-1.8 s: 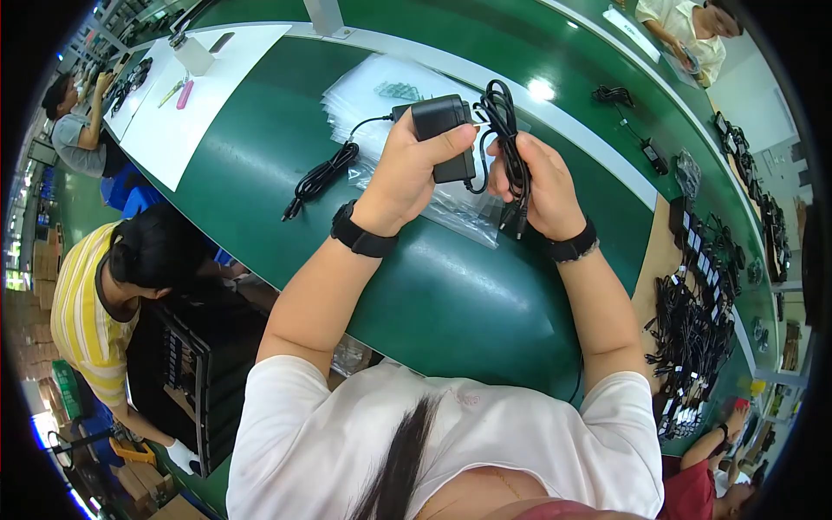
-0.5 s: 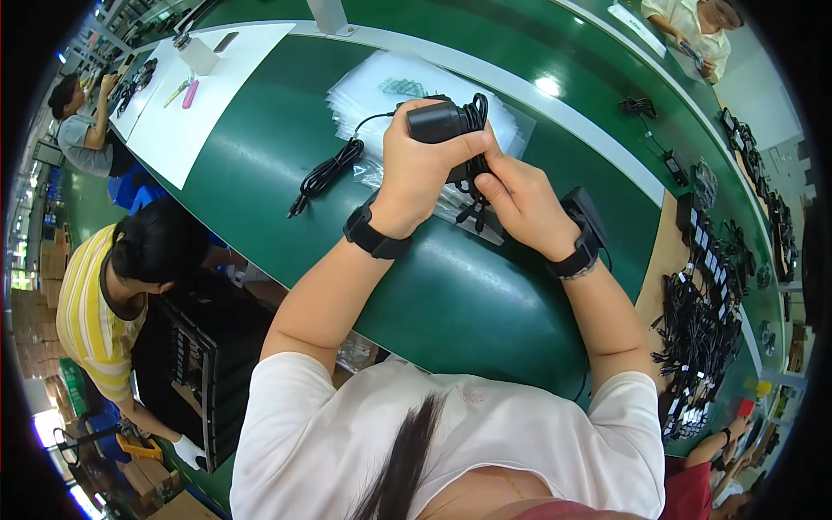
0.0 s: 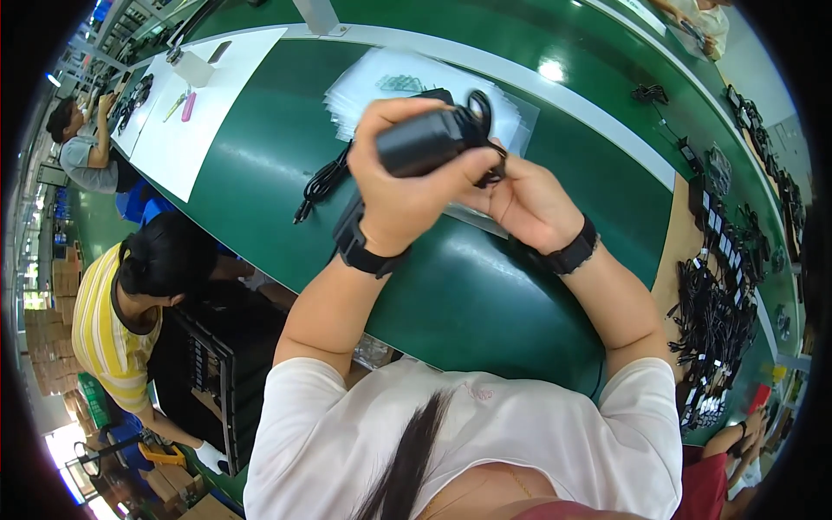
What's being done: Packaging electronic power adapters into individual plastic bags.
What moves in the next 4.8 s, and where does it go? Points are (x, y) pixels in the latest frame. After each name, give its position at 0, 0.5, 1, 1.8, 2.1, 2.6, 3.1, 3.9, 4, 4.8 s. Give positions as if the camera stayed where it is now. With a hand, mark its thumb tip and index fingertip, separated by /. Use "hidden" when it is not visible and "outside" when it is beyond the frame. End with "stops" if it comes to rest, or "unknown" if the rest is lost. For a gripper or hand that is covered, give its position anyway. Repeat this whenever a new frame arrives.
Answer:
black power adapter with bundled cable: (432, 139) (459, 130) (691, 73) (726, 110) (717, 93) (580, 110) (565, 118) (581, 176) (581, 183) (562, 49)
clear plastic bag: hidden hidden hidden (459, 120) (443, 111) (498, 139) (506, 139) (564, 154) (543, 117) (552, 41)
left hand: (487, 156)/(432, 105) (483, 128)/(453, 112) (506, 160)/(484, 133) (474, 103)/(436, 88) (435, 92)/(418, 101) (536, 161)/(490, 164) (548, 189)/(505, 175) (598, 121)/(579, 127) (604, 145)/(586, 140) (601, 139)/(578, 101)
right hand: (494, 143)/(465, 146) (467, 174)/(482, 113) (707, 98)/(698, 70) (746, 109)/(737, 79) (731, 102)/(727, 73) (602, 120)/(576, 106) (589, 126)/(566, 121) (578, 196)/(589, 150) (579, 188)/(582, 149) (574, 87)/(583, 41)

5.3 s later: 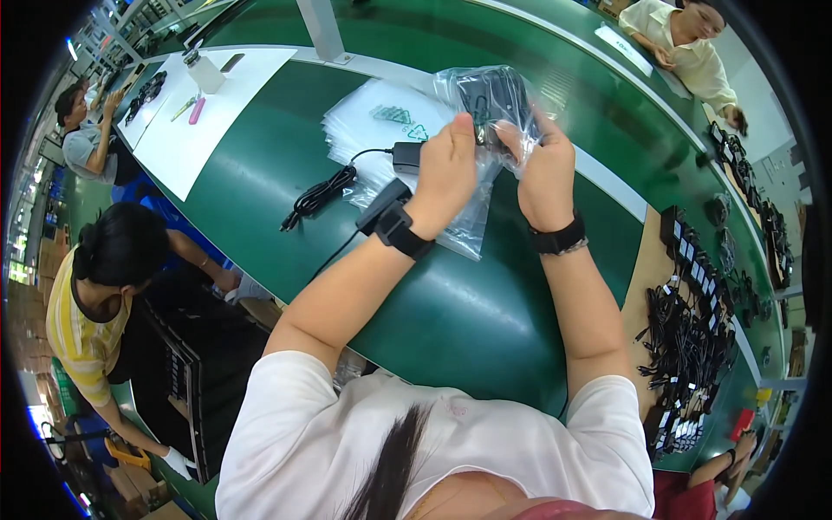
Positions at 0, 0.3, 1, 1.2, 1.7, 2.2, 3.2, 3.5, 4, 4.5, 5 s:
black power adapter with bundled cable: (494, 107) (483, 112) (416, 130) (421, 135) (407, 119) (424, 133) (440, 136) (447, 164) (425, 160) (440, 155) (443, 147)
clear plastic bag: (489, 110) (475, 114) (435, 133) (439, 137) (422, 112) (445, 119) (460, 112) (457, 137) (431, 123) (445, 151) (444, 140)
left hand: (463, 110)/(466, 144) (454, 101)/(455, 93) (450, 147)/(450, 131) (448, 155)/(452, 137) (414, 129)/(422, 112) (429, 136)/(435, 121) (459, 153)/(460, 124) (460, 151)/(457, 136) (425, 134)/(413, 147) (424, 122)/(439, 127) (409, 125)/(408, 130)
right hand: (495, 126)/(509, 100) (493, 132)/(501, 104) (452, 172)/(451, 130) (463, 162)/(452, 128) (475, 152)/(471, 145) (508, 132)/(500, 134) (508, 105)/(488, 96) (482, 120)/(474, 113) (457, 138)/(438, 137) (454, 172)/(448, 151) (469, 158)/(459, 115)

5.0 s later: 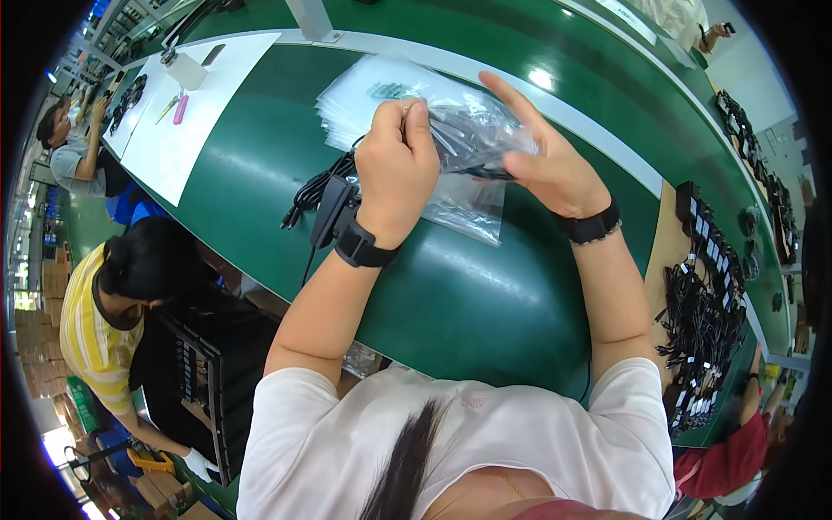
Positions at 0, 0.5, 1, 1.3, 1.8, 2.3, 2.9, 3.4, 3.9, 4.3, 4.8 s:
black power adapter with bundled cable: (473, 140) (560, 54) (644, 105) stops
clear plastic bag: (473, 133) (556, 50) (644, 105) stops
black power adapter with bundled cable: hidden hidden hidden hidden hidden (616, 116) (510, 110) (516, 146) (511, 151) (504, 153) (515, 159)
left hand: (423, 107)/(421, 112) (406, 99)/(394, 90) (403, 96)/(398, 92) (403, 110)/(399, 108) (442, 123)/(437, 122) (630, 100)/(600, 48) (521, 86)/(523, 78) (532, 137)/(524, 125) (533, 147)/(535, 133) (534, 167)/(528, 145) (543, 193)/(538, 164)
right hand: (499, 148)/(479, 94) (569, 51)/(566, 44) (556, 78)/(554, 65) (603, 142)/(613, 117) (685, 186)/(695, 182) (625, 148)/(670, 89) (597, 132)/(581, 104) (568, 137)/(545, 113) (572, 134)/(526, 116) (545, 153)/(523, 121) (561, 142)/(537, 102)

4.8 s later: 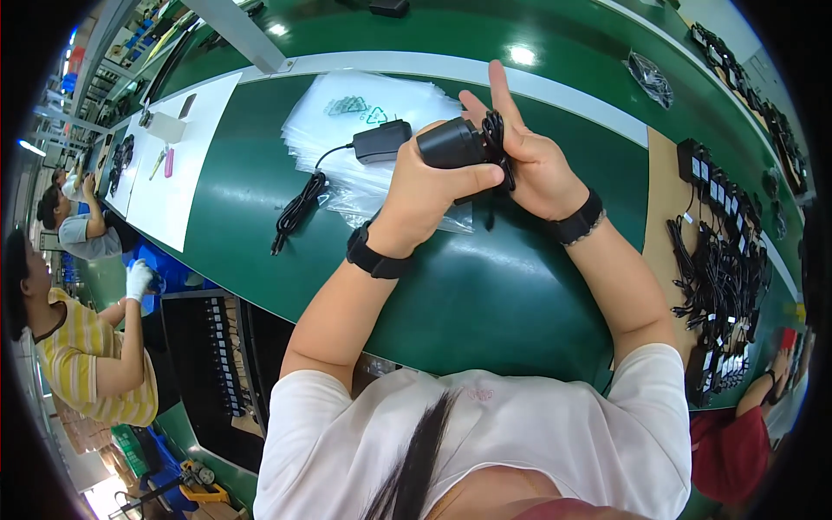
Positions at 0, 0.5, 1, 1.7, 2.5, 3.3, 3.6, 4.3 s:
black power adapter with bundled cable: (462, 147) (467, 154) (415, 138) (477, 115) (628, 39) (613, 41) (614, 48) (529, 118)
clear plastic bag: hidden hidden hidden hidden hidden hidden (390, 117) (471, 163)
black power adapter with trailing cord: (381, 142) (381, 142) (381, 142) (381, 142) (340, 103) stops
left hand: (497, 176)/(486, 146) (504, 177)/(496, 145) (452, 147)/(438, 120) (487, 168)/(469, 102) (411, 122)/(391, 102) (402, 100)/(377, 97) (388, 117)/(379, 86) (526, 198)/(501, 143)
right hand: (504, 118)/(478, 82) (505, 119)/(475, 92) (476, 136)/(450, 160) (488, 139)/(498, 107) (649, 68)/(624, 45) (638, 65)/(616, 43) (641, 72)/(621, 54) (553, 124)/(532, 125)

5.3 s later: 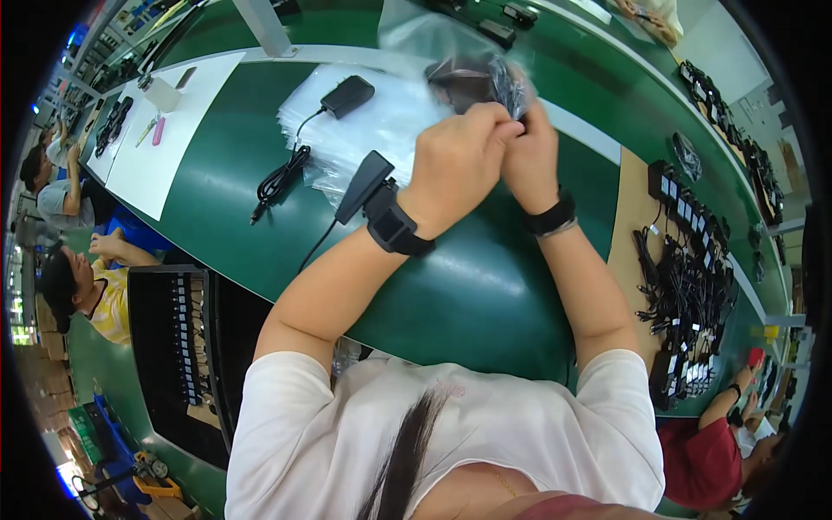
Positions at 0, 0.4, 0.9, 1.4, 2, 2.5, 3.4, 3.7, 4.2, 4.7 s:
black power adapter with bundled cable: (476, 86) (483, 41) (451, 80) (429, 89) (406, 108) (356, 99) (409, 117) (419, 139) (431, 138) (570, 85)
clear plastic bag: (455, 62) (472, 37) (460, 87) (435, 92) (419, 117) (381, 101) (450, 88) (438, 122) (433, 132) (566, 84)
left hand: (511, 126)/(499, 122) (525, 118)/(509, 108) (421, 56)/(442, 73) (373, 69)/(382, 62) (401, 110)/(405, 103) (366, 101)/(367, 92) (429, 129)/(420, 98) (425, 125)/(423, 114) (400, 111)/(395, 125) (385, 104)/(371, 106)
right hand: (490, 115)/(496, 82) (479, 83)/(502, 42) (456, 100)/(459, 74) (445, 104)/(452, 77) (422, 126)/(426, 101) (450, 105)/(457, 68) (454, 95)/(436, 98) (443, 114)/(437, 111) (444, 116)/(427, 120) (575, 94)/(569, 76)

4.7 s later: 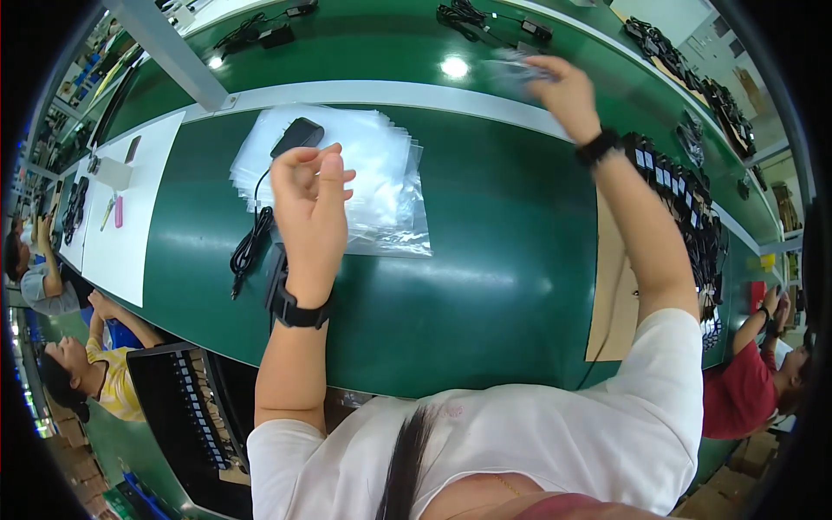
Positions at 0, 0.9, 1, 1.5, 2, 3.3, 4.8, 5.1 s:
black power adapter with bundled cable: (524, 74) (610, 105) stops
clear plastic bag: (520, 74) (610, 105) stops
black power adapter with bundled cable: hidden outside (476, 61) (186, 98) (362, 160) (344, 183) (509, 50) (518, 49)
left hand: (332, 158)/(317, 160) (394, 130)/(357, 82) (461, 105)/(423, 39) (154, 84)/(169, 47) (381, 153)/(360, 135) (374, 183)/(333, 164) (364, 170)/(335, 160) (347, 163)/(328, 172)
right hand: (533, 86)/(523, 67) (528, 1)/outside (501, 52)/outside (412, 142)/(388, 119) (406, 147)/(373, 137) (393, 154)/(375, 161) (529, 45)/(507, 44) (535, 48)/(518, 46)

